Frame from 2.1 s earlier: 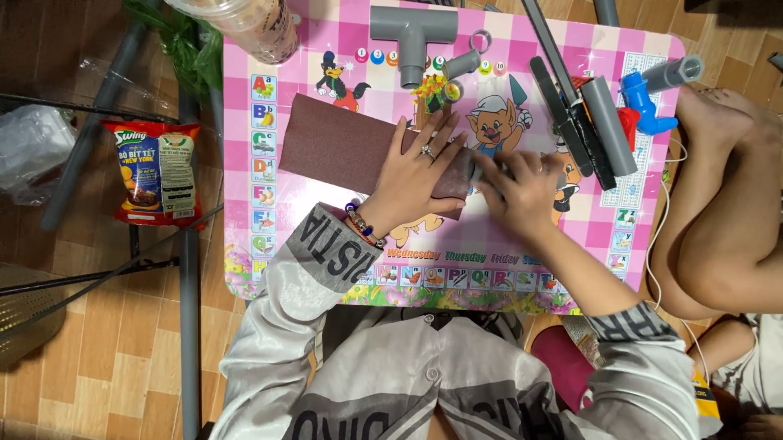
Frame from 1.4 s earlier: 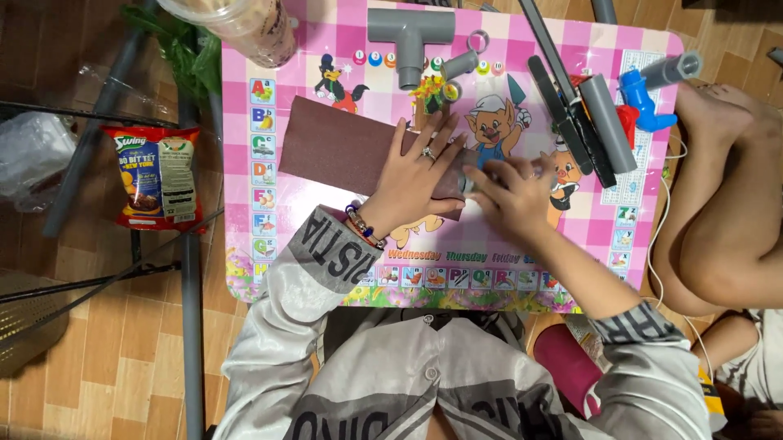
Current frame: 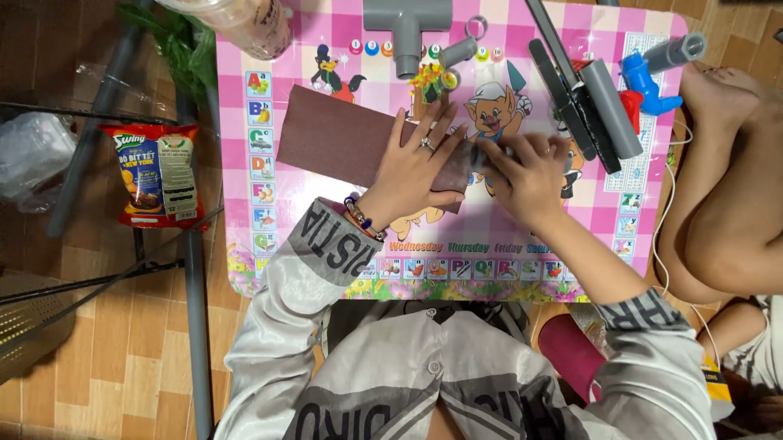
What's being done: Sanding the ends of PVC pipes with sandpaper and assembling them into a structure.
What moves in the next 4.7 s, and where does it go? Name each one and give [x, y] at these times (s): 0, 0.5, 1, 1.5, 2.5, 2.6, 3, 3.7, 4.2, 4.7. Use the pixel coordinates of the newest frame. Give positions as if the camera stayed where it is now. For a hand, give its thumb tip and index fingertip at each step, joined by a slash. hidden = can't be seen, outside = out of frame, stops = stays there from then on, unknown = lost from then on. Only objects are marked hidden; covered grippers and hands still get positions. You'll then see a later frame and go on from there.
short grey PVC pipe with flared end: [516, 158] [514, 163] [531, 169] [522, 152] [539, 181] stops
left hand: [463, 200]/[465, 126] [462, 198]/[464, 125] [465, 197]/[461, 126] [459, 170]/[460, 136] [432, 147]/[477, 120] [409, 147]/[464, 96] [543, 186]/[556, 165] [497, 36]/[521, 33] [682, 185]/[718, 126] unknown
right hand: [475, 159]/[477, 136] [475, 167]/[477, 143] [549, 130]/[508, 128] [500, 145]/[509, 111] [500, 134]/[501, 87] [567, 100]/[540, 69] outside outside [564, 59]/[511, 25] [449, 182]/[443, 149]

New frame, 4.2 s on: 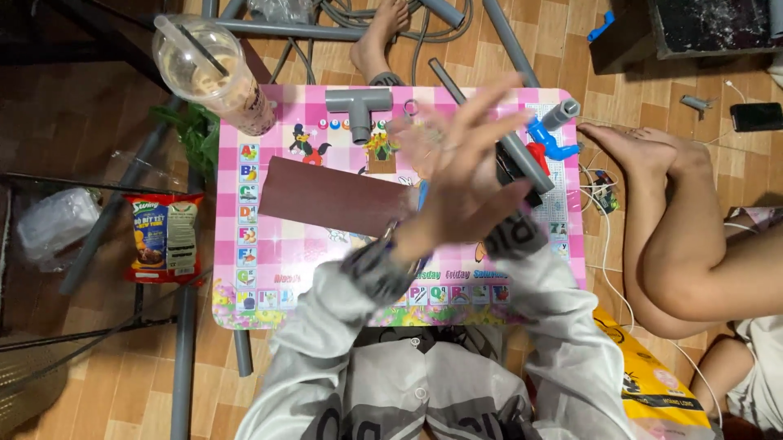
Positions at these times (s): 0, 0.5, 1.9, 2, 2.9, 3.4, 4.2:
short grey PVC pipe with flared end: [466, 200] [466, 200] [474, 178] [481, 173] [474, 187] [481, 182] [453, 197]
right hand: [478, 118]/[442, 99] [401, 204]/[396, 181] [470, 190]/[477, 165] [474, 185]/[483, 162] [491, 185]/[472, 169] [499, 179]/[481, 166] [455, 207]/[451, 186]

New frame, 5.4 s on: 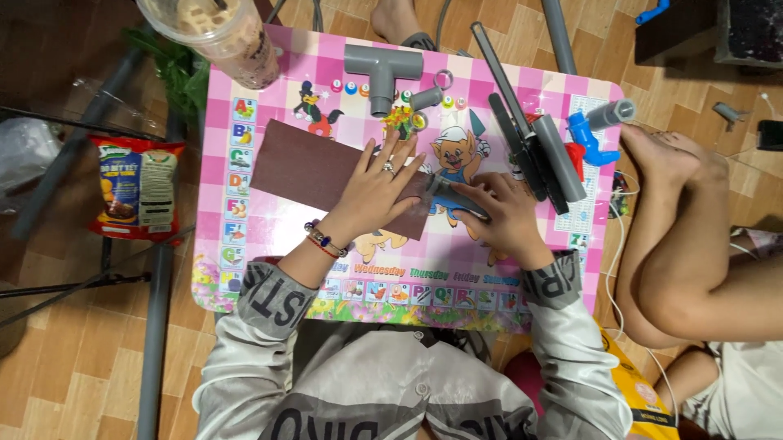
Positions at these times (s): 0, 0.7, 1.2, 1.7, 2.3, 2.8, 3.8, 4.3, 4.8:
short grey PVC pipe with flared end: [466, 202] [463, 202] [463, 200] [467, 195] [471, 194] [476, 195] [474, 185] stops
left hand: [418, 198]/[424, 155] [416, 197]/[423, 154] [416, 197]/[424, 153] [416, 198]/[421, 154] [420, 198]/[425, 155] [420, 220]/[429, 159] [225, 109]/[247, 135] [205, 95]/[105, 44] [264, 34]/outside
right hand: [453, 207]/[453, 183] [454, 205]/[452, 179] [452, 209]/[453, 179] [457, 203]/[457, 176] [455, 205]/[453, 175] [462, 200]/[457, 183] [465, 191]/[461, 169] stops

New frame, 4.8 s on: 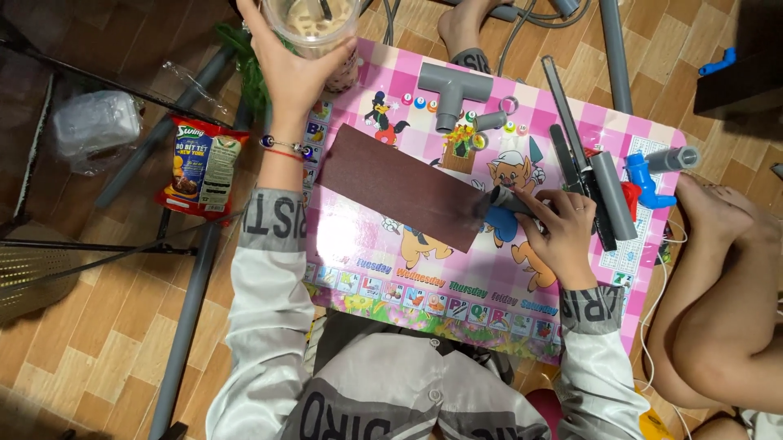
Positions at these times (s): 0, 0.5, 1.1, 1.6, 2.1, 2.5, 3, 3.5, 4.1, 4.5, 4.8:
clear plastic cup of milk tea with straw: [318, 27] [256, 37] [256, 305] [314, 362] [409, 401] [434, 387] [467, 399] [480, 410] [484, 406] [477, 386] [476, 382]
left hand: [354, 43]/outside [286, 45]/outside [301, 301]/[202, 285] [329, 392]/[327, 339] [398, 439]/[424, 357] [432, 411]/[441, 344] [445, 434]/[478, 351] outside/[492, 377] outside/[490, 382] [484, 398]/[484, 382] [483, 397]/[476, 389]

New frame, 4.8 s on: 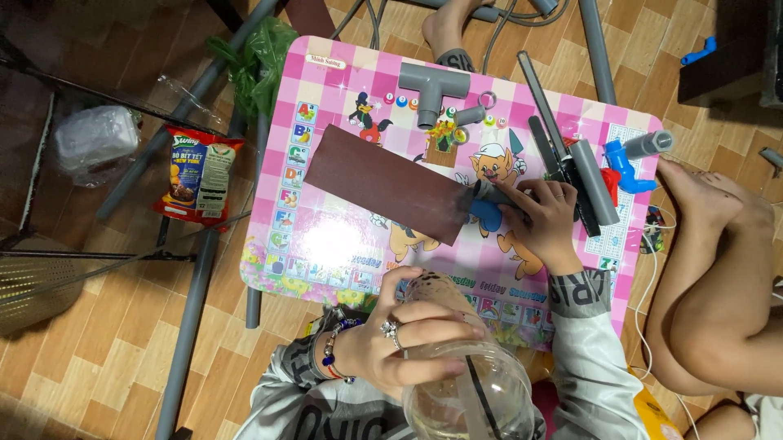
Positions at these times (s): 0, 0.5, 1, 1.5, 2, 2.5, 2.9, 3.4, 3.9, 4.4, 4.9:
clear plastic cup of milk tea with straw: [458, 361] [461, 352] [461, 350] [461, 346] [457, 349] [344, 299] [249, 59] [298, 36] [307, 26] stops
left hand: [466, 376]/[457, 366] [468, 402]/[449, 377] [470, 403]/[452, 374] [475, 393]/[452, 374] [472, 392]/[450, 372] [382, 353]/[320, 271] [301, 68]/[179, 16] [319, 62]/[219, 5] [310, 333]/[299, 355] [304, 311]/[304, 320] [331, 331]/[315, 339]

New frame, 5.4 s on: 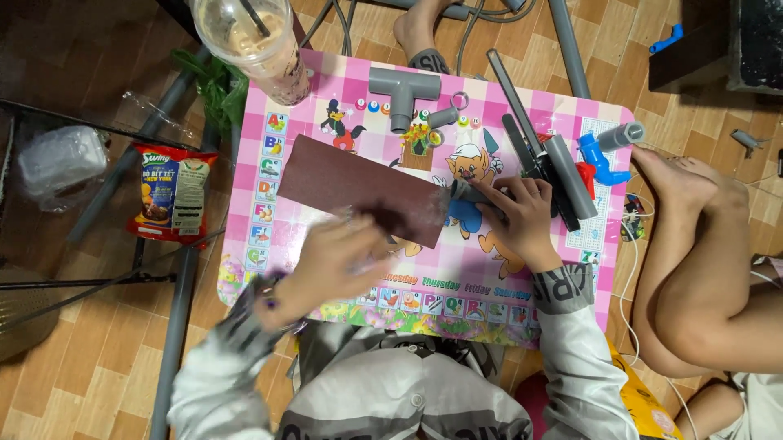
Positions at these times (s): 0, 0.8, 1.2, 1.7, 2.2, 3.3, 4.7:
short grey PVC pipe with flared end: [488, 198] [498, 197] [484, 200] [494, 199] [521, 194] [487, 204] [491, 201]
left hand: [353, 261]/[372, 242] [434, 222]/[420, 200] [437, 222]/[423, 200] [435, 225]/[420, 203] [437, 225]/[423, 203] [439, 231]/[423, 208] [437, 233]/[421, 211]
right hand: [476, 202]/[473, 181] [514, 192]/[495, 183] [467, 205]/[469, 185] [475, 207]/[478, 196] [520, 199]/[527, 172] [472, 207]/[461, 194] [474, 196]/[462, 190]

